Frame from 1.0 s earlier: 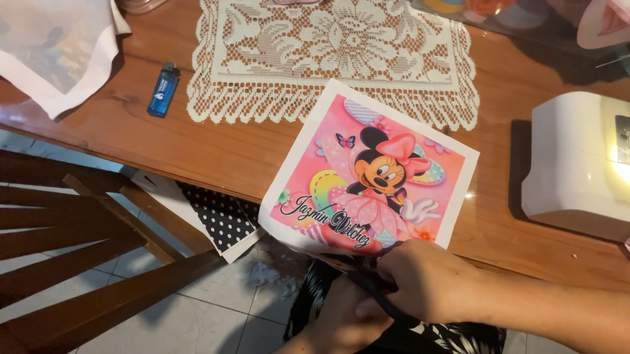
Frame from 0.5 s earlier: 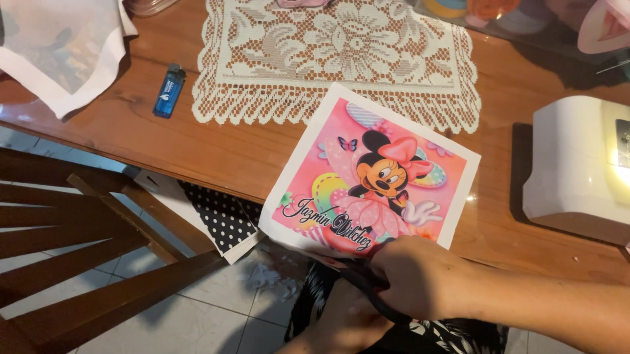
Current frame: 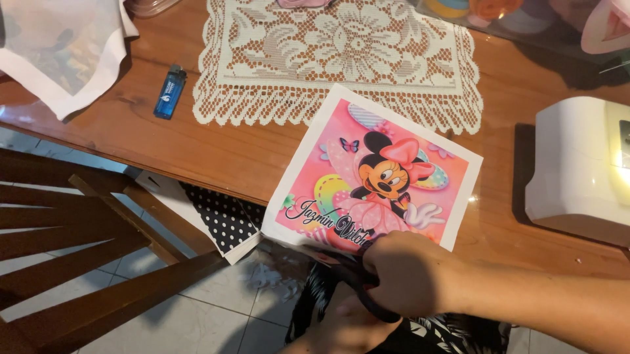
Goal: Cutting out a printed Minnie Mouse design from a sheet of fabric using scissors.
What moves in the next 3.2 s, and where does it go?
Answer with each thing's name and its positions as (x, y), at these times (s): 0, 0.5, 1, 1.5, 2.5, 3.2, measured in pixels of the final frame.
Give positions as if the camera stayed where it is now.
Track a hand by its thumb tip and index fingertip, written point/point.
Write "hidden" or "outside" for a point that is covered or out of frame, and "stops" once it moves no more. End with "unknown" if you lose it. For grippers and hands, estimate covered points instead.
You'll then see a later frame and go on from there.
Minnie Mouse printed fabric: (373, 181) (373, 180) (373, 179) (373, 177) (373, 177) (394, 46)
black-handled scissors: (333, 260) (322, 256) (314, 250) (308, 248) (420, 112) outside
left hand: (376, 280)/(340, 306) (360, 277)/(367, 275) (358, 285)/(391, 297) (400, 304)/(398, 299) (271, 227)/(274, 225) (295, 20)/(298, 14)
right hand: (348, 305)/(389, 289) (350, 294)/(379, 284) (318, 301)/(369, 279) (314, 296)/(359, 274) (454, 143)/(464, 132) (521, 15)/outside

